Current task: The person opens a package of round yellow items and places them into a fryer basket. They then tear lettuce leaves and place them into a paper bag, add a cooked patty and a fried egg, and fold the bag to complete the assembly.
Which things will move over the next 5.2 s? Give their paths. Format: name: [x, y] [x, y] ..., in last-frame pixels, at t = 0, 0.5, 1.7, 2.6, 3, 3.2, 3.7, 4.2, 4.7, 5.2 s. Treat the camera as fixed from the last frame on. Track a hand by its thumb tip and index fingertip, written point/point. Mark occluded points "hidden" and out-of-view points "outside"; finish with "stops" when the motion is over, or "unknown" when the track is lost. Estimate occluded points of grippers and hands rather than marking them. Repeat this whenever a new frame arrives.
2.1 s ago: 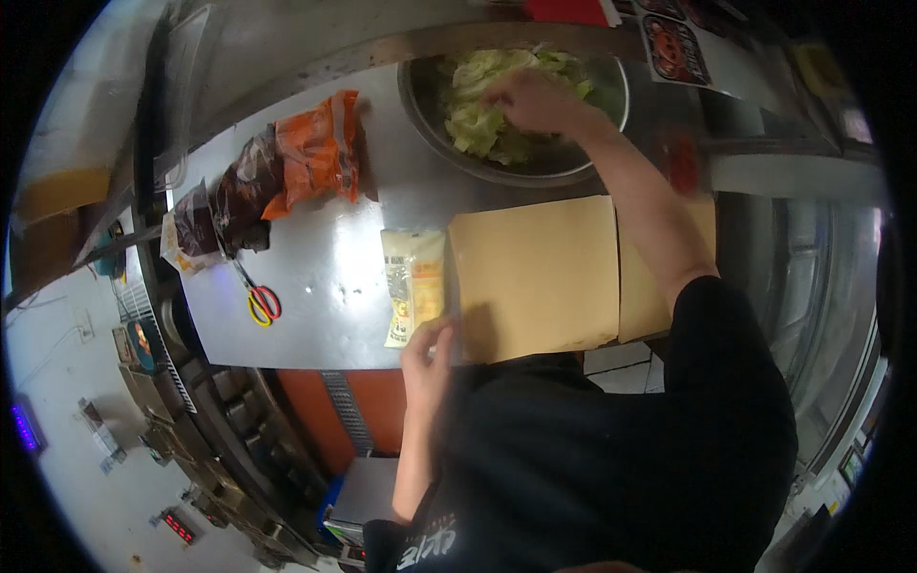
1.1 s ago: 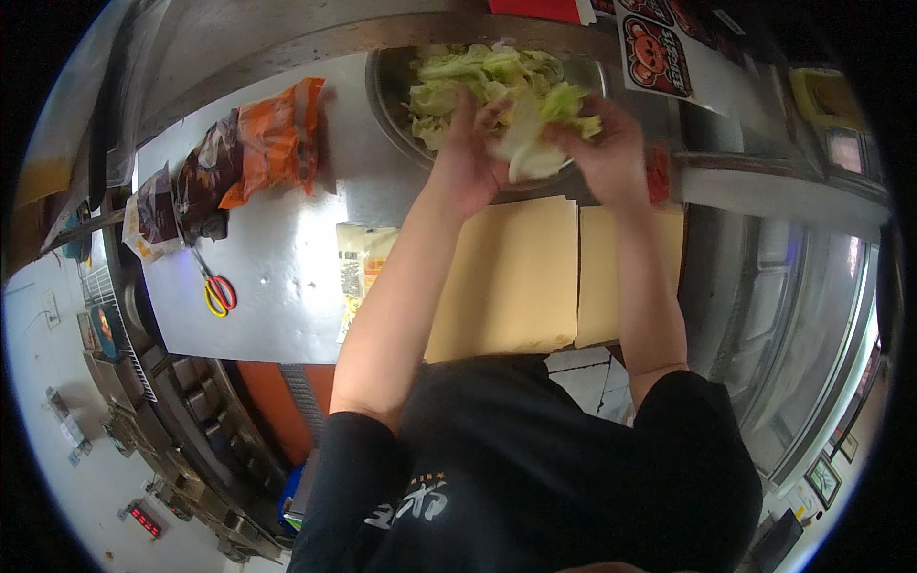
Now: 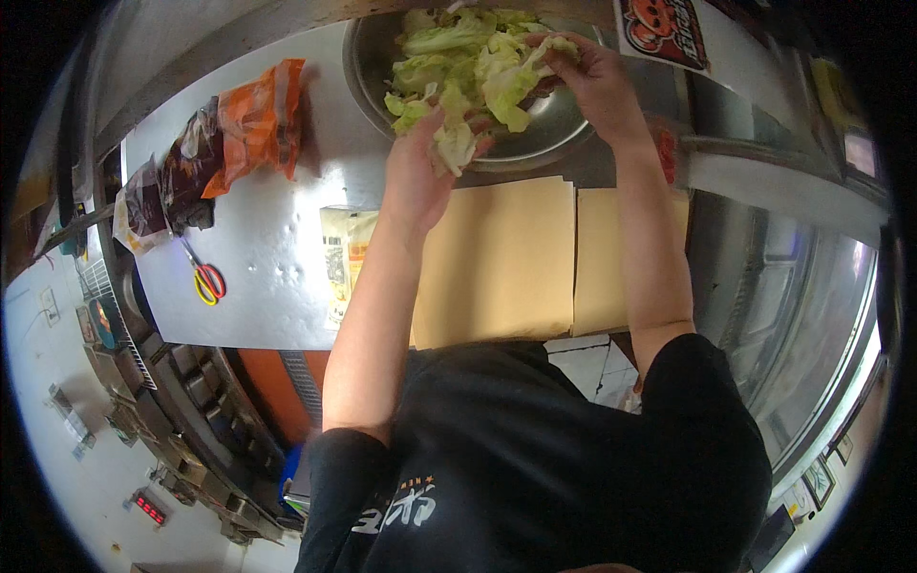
bunch of lettuce leaves: [444, 126] [409, 144] [418, 149] [391, 163] [386, 166] [400, 145] [406, 89] [374, 65] [425, 102] [426, 119]
left hand: [442, 119]/[446, 97] [449, 153]/[438, 124] [408, 134]/[437, 123] [418, 161]/[411, 134] [411, 164]/[411, 142] [430, 142]/[425, 120] [437, 83]/[425, 77] [396, 63]/[393, 68] [421, 86]/[437, 81] [455, 149]/[442, 120]
right hand: [538, 63]/[528, 48] [539, 32]/[533, 10] [570, 70]/[557, 50] [469, 49]/[460, 23] [567, 1]/outside [572, 14]/[547, 10] [501, 42]/[481, 42] [549, 35]/[544, 31] [531, 81]/[521, 61] [514, 122]/[510, 114]

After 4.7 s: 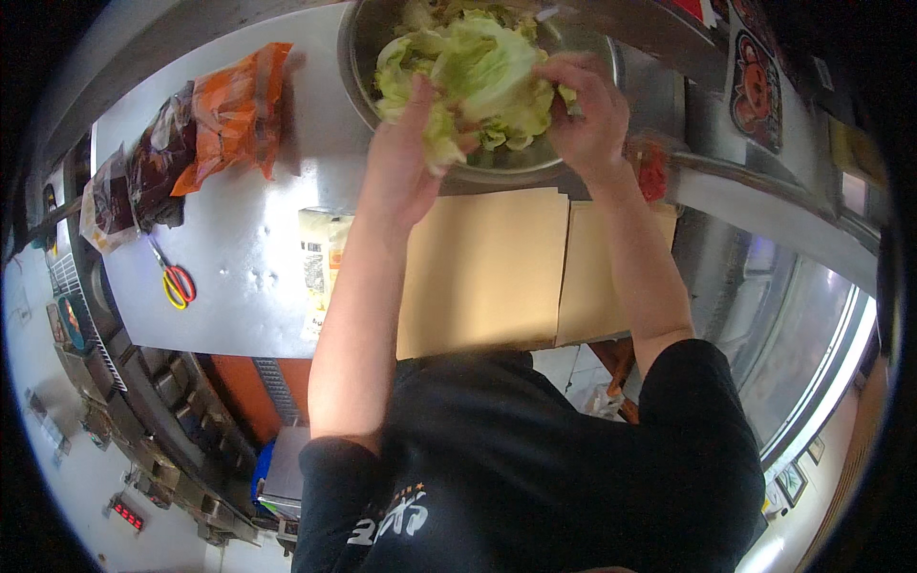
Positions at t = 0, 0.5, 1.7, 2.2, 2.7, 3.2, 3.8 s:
bunch of lettuce leaves: [427, 103] [426, 122] [444, 97] [441, 106] [448, 117] [422, 101] [389, 143]
left hand: [425, 86]/[440, 81] [455, 157]/[442, 124] [462, 105]/[467, 91] [415, 87]/[433, 77] [394, 91]/[427, 80] [492, 108]/[444, 81] [398, 103]/[416, 101]
right hand: [542, 90]/[537, 69] [521, 133]/[518, 125] [490, 126]/[496, 120] [589, 90]/[576, 88] [521, 113]/[525, 81] [517, 104]/[529, 108] [613, 132]/[593, 133]

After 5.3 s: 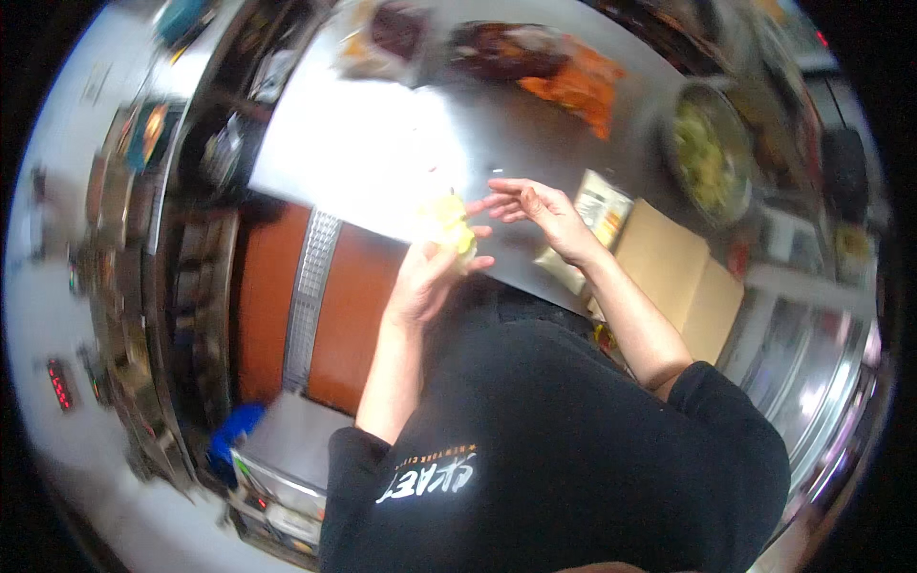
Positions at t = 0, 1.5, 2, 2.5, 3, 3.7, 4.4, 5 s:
bunch of lettuce leaves: [450, 226] [720, 163] [708, 158] [712, 199] [700, 232] [680, 261] [639, 259] hidden
left hand: [446, 239]/[453, 197] [717, 146]/[705, 146] [697, 169]/[690, 161] [712, 192]/[710, 191] [686, 222]/[687, 218] [672, 235]/[675, 243] [628, 251]/[633, 257] [655, 255]/[656, 227]
right hand: [516, 186]/[487, 181] [735, 158]/[724, 159] [726, 171]/[720, 173] [712, 180]/[699, 168] [700, 239]/[696, 210] [675, 241]/[659, 234] [642, 257]/[643, 242] [630, 226]/[616, 197]

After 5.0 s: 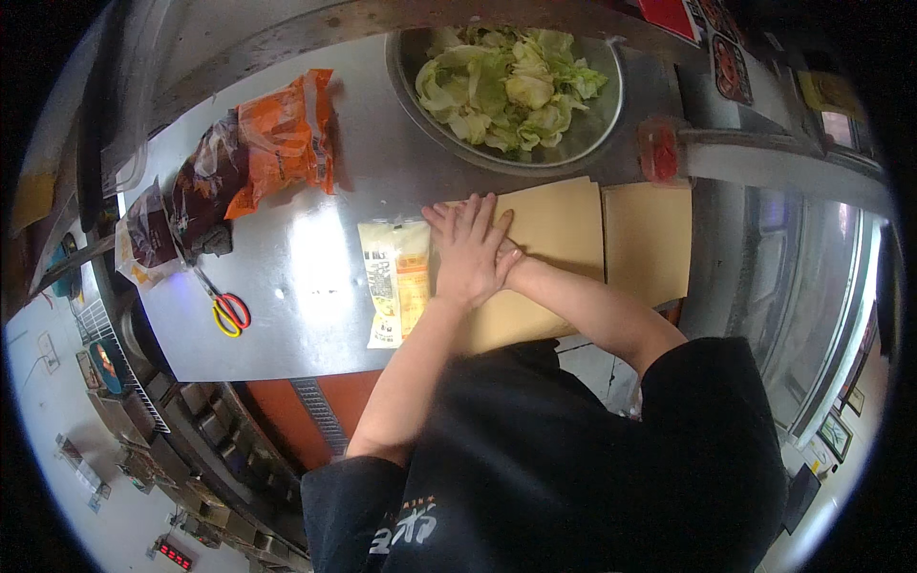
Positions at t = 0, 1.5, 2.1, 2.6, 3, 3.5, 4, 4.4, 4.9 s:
folded lettuce leaf: hidden hidden [532, 72] [530, 80] [493, 201] [524, 255] [515, 295] [491, 330] [472, 272]
left hand: [516, 250]/[504, 212] [464, 274]/[469, 265] [478, 276]/[481, 270] [494, 191]/[470, 158] [504, 189]/[510, 174] [529, 258]/[538, 236] [511, 319]/[511, 280] [466, 312]/[505, 309] [473, 324]/[471, 309]
right hand: [481, 218]/[445, 197] [515, 62]/[529, 43] [538, 29]/[544, 17] [556, 77]/[539, 50] [529, 187]/[494, 158] [597, 202]/[525, 201] [527, 283]/[511, 273] [491, 330]/[486, 311] [479, 295]/[464, 282]

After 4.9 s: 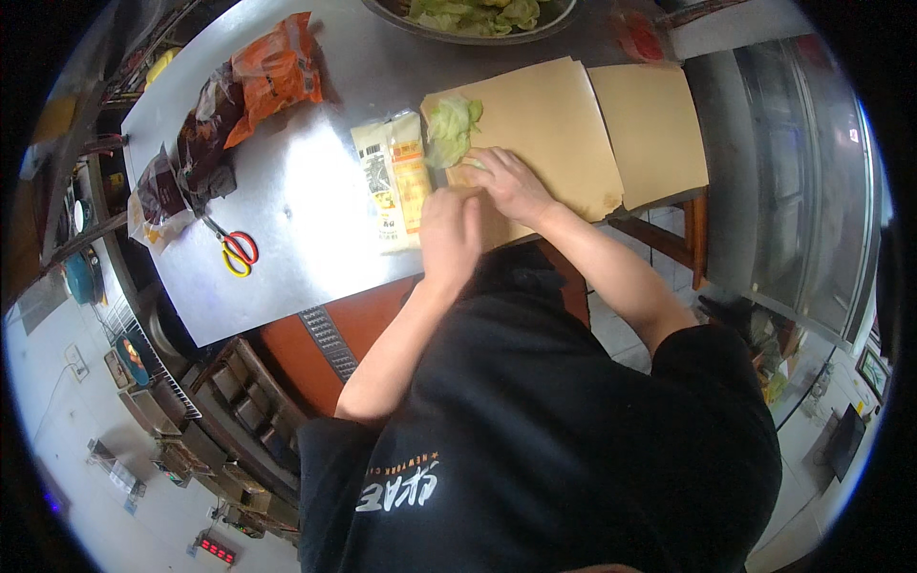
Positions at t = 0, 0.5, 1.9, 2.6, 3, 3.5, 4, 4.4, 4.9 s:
bunch of lettuce leaves: [451, 130] [451, 130] [451, 130] [447, 119] [457, 117] [475, 94] hidden hidden hidden
folded lettuce leaf: [473, 163] hidden [487, 190] [487, 190] [487, 190] [487, 190] hidden hidden hidden
left hand: [479, 207]/[475, 194] [541, 211]/[542, 179] [439, 191]/[427, 180] [439, 126]/[427, 122] [458, 139]/[456, 136] [452, 203]/[446, 194] [370, 430]/[380, 434] [495, 363]/[499, 358] [461, 457]/[464, 452]

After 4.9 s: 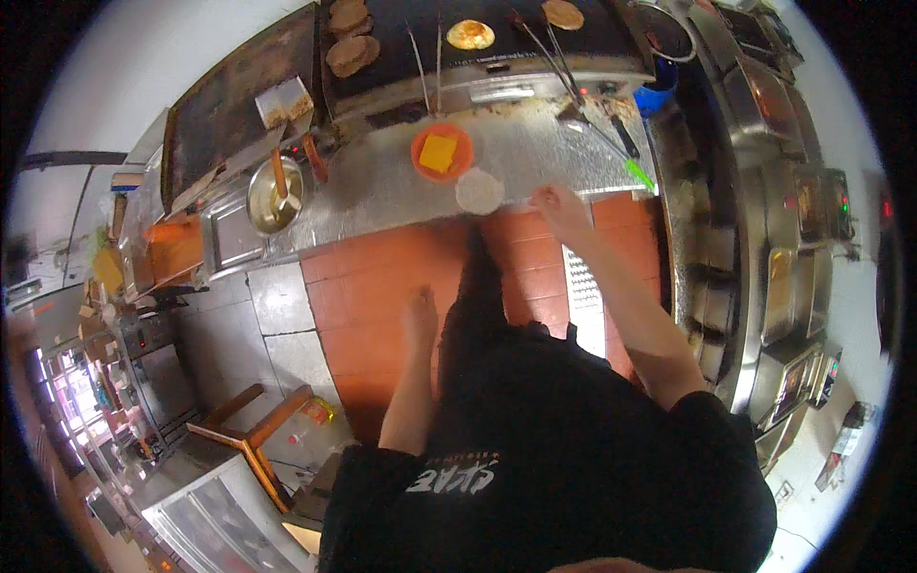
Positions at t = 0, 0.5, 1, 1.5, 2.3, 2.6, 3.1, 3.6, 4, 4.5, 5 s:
wide-tipped metal tongs: [427, 69] [429, 53] [616, 42] [613, 30] [613, 15] outside outside [533, 40] [518, 51] [617, 41] hidden
slender metal tongs: [550, 60] [550, 60] [550, 60] [550, 60] [406, 80] [397, 86] [398, 80] [398, 80] [398, 80] [398, 80] hidden
fried egg: [470, 36] [470, 36] [470, 36] [470, 36] [470, 36] [470, 36] [470, 36] [470, 36] [468, 39] [572, 16] [594, 27]
yellow cheese slice: [438, 152] [438, 152] [438, 152] [438, 152] [438, 152] [438, 152] [442, 161] [441, 159] [420, 173] [449, 180] [488, 179]
left hand: [430, 293]/[427, 292] [460, 179]/[455, 148] [449, 189]/[445, 170] [545, 150]/[543, 145] [415, 134]/[422, 133] [392, 138]/[413, 139] [443, 188]/[439, 166] [448, 179]/[443, 167] [410, 178]/[408, 181] [445, 189]/[437, 186] [484, 182]/[475, 179]
right hand: [533, 195]/[538, 195] [440, 107]/[465, 88] [638, 101]/[629, 105] [640, 83]/[639, 69] [633, 55]/[620, 59] [603, 18]/[589, 23] [626, 22]/[609, 23] [579, 84]/[576, 86] [562, 93]/[561, 93] [639, 87]/[635, 87] [665, 95]/[663, 96]

